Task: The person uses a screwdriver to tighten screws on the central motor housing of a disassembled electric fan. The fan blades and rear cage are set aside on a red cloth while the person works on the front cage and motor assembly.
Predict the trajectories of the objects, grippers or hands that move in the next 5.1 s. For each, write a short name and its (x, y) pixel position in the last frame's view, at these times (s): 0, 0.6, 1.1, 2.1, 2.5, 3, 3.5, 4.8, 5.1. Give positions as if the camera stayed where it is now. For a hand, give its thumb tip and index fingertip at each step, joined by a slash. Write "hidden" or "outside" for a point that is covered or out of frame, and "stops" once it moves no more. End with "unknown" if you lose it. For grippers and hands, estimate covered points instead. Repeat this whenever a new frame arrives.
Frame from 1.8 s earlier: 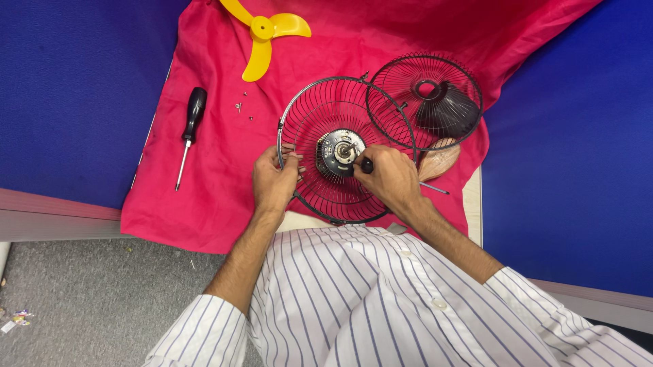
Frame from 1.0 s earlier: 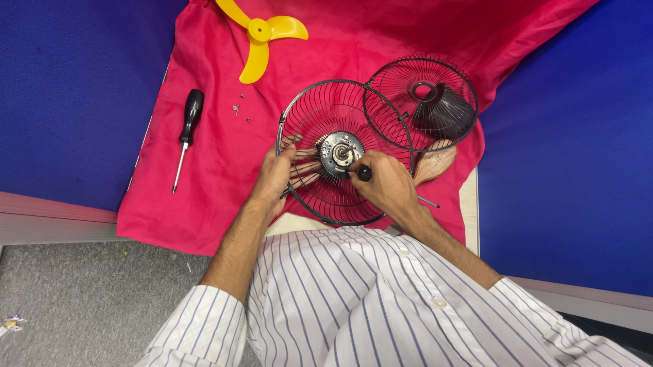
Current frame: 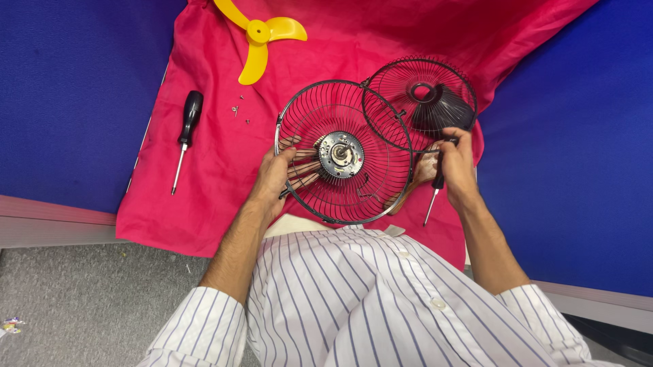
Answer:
black-handled screwdriver: (438, 182) (370, 197) stops
right hand: (440, 144)/(445, 129) (416, 145)/(419, 136) (356, 179)/(352, 170) (354, 173)/(352, 167) (356, 172)/(354, 164) (354, 171)/(354, 165) (351, 173)/(356, 166) (349, 167)/(356, 163) (348, 169)/(355, 164)

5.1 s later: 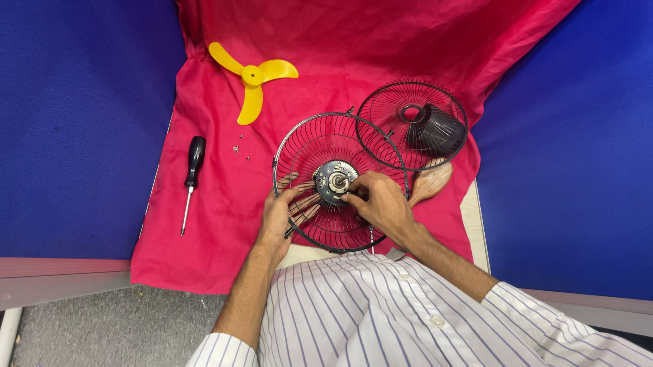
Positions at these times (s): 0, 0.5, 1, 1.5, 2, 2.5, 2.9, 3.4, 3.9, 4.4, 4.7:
black-handled screwdriver: (370, 227) (370, 227) (370, 227) (368, 213) (425, 191) (379, 169) (373, 170) (370, 172) (361, 174) (361, 183) (360, 187)
right hand: (346, 198)/(353, 193) (346, 196)/(352, 194) (418, 165)/(418, 157) (368, 215)/(369, 200) (426, 172)/(438, 151) (386, 158)/(422, 116) (375, 167)/(403, 123) (372, 167)/(399, 121) (371, 163)/(373, 127) (364, 172)/(371, 136) (366, 184)/(375, 146)

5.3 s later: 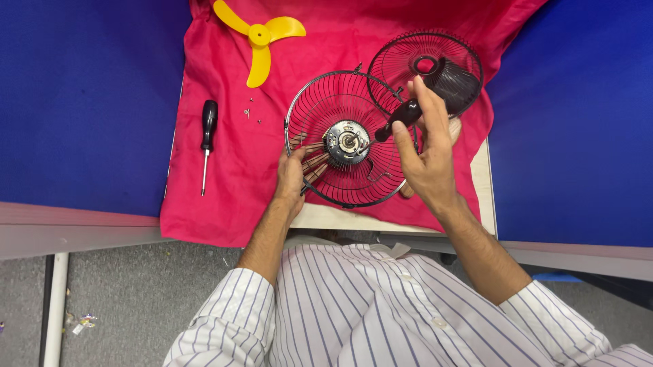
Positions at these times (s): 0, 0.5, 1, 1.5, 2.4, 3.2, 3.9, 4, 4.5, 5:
black-handled screwdriver: (392, 125) (395, 126) (398, 126) (400, 125) (403, 136) (406, 131) (407, 128) (405, 132) (401, 128) (402, 135)
right hand: (398, 126)/(419, 82) (388, 128)/(408, 86) (398, 132)/(419, 87) (388, 137)/(402, 91) (396, 134)/(411, 100) (407, 137)/(422, 92) (401, 127)/(418, 94) (396, 134)/(409, 101) (398, 127)/(397, 98) (395, 131)/(407, 112)

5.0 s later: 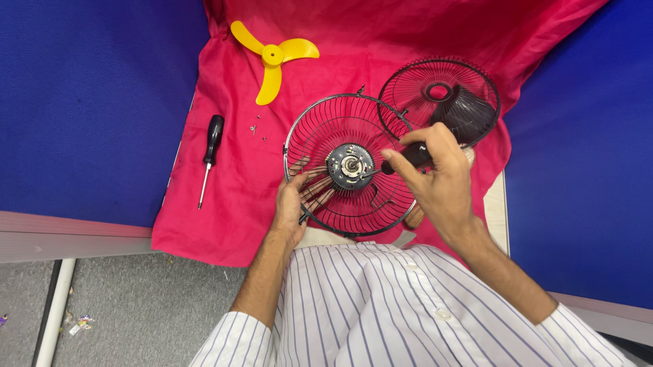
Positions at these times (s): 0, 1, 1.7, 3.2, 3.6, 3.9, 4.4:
black-handled screwdriver: (399, 162) (398, 150) (402, 152) (441, 210) stops
left hand: (303, 174)/(309, 163) (304, 175)/(312, 166) (304, 174)/(312, 165) (280, 151)/(320, 154) (271, 155)/(321, 158) (275, 155)/(318, 160) (304, 160)/(319, 157)
right hand: (391, 158)/(405, 140) (391, 147)/(409, 126) (396, 154)/(416, 119) (412, 187)/(417, 174) (412, 189)/(421, 173) (412, 188)/(423, 171) (414, 185)/(422, 168)

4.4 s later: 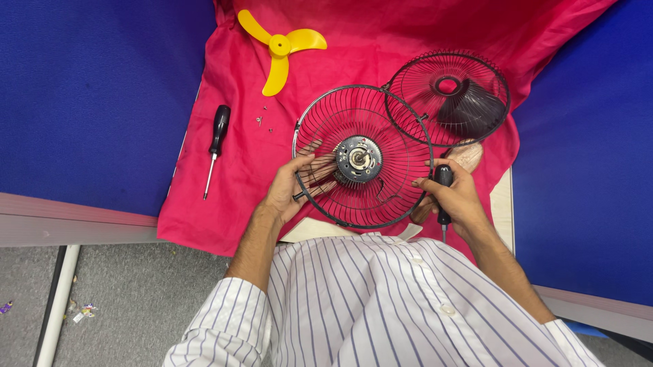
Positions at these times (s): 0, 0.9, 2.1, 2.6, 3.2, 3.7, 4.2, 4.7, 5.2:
black-handled screwdriver: (444, 204) (443, 206) (414, 154) (414, 157) (403, 158) (400, 152) (403, 155) (394, 158) (401, 154)
right hand: (419, 182)/(428, 165) (417, 186)/(425, 169) (425, 149)/(442, 129) (426, 152)/(437, 136) (409, 165)/(407, 138) (391, 153)/(408, 121) (394, 149)/(406, 134) (395, 166)/(389, 142) (413, 165)/(404, 128)

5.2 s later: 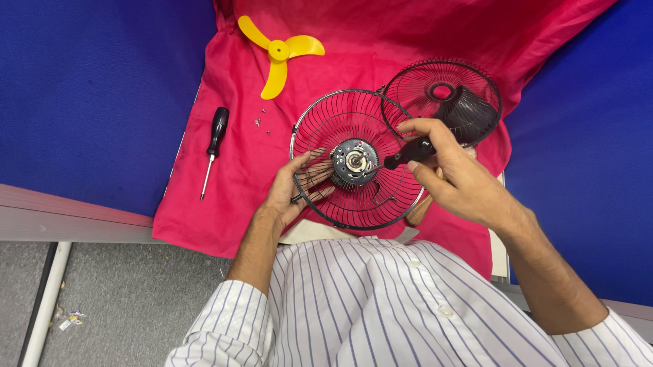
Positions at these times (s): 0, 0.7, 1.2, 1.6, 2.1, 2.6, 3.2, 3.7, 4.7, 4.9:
black-handled screwdriver: (401, 156) (401, 154) (399, 153) (407, 156) (411, 159) (402, 158) (399, 160) (399, 160) (524, 119) (552, 146)
left hand: (306, 154)/(320, 154) (306, 153)/(320, 154) (306, 154)/(320, 154) (307, 154)/(323, 153) (308, 154)/(323, 152) (307, 156)/(322, 154) (306, 153)/(323, 153) (306, 154)/(324, 152) (300, 143)/(322, 149) (284, 137)/(305, 143)
right hand: (412, 166)/(404, 131) (404, 156)/(408, 118) (401, 158)/(410, 119) (393, 146)/(419, 139) (413, 176)/(408, 154) (403, 170)/(403, 150) (409, 181)/(392, 162) (402, 171)/(400, 150) (585, 96)/(559, 103) (600, 100)/(588, 102)

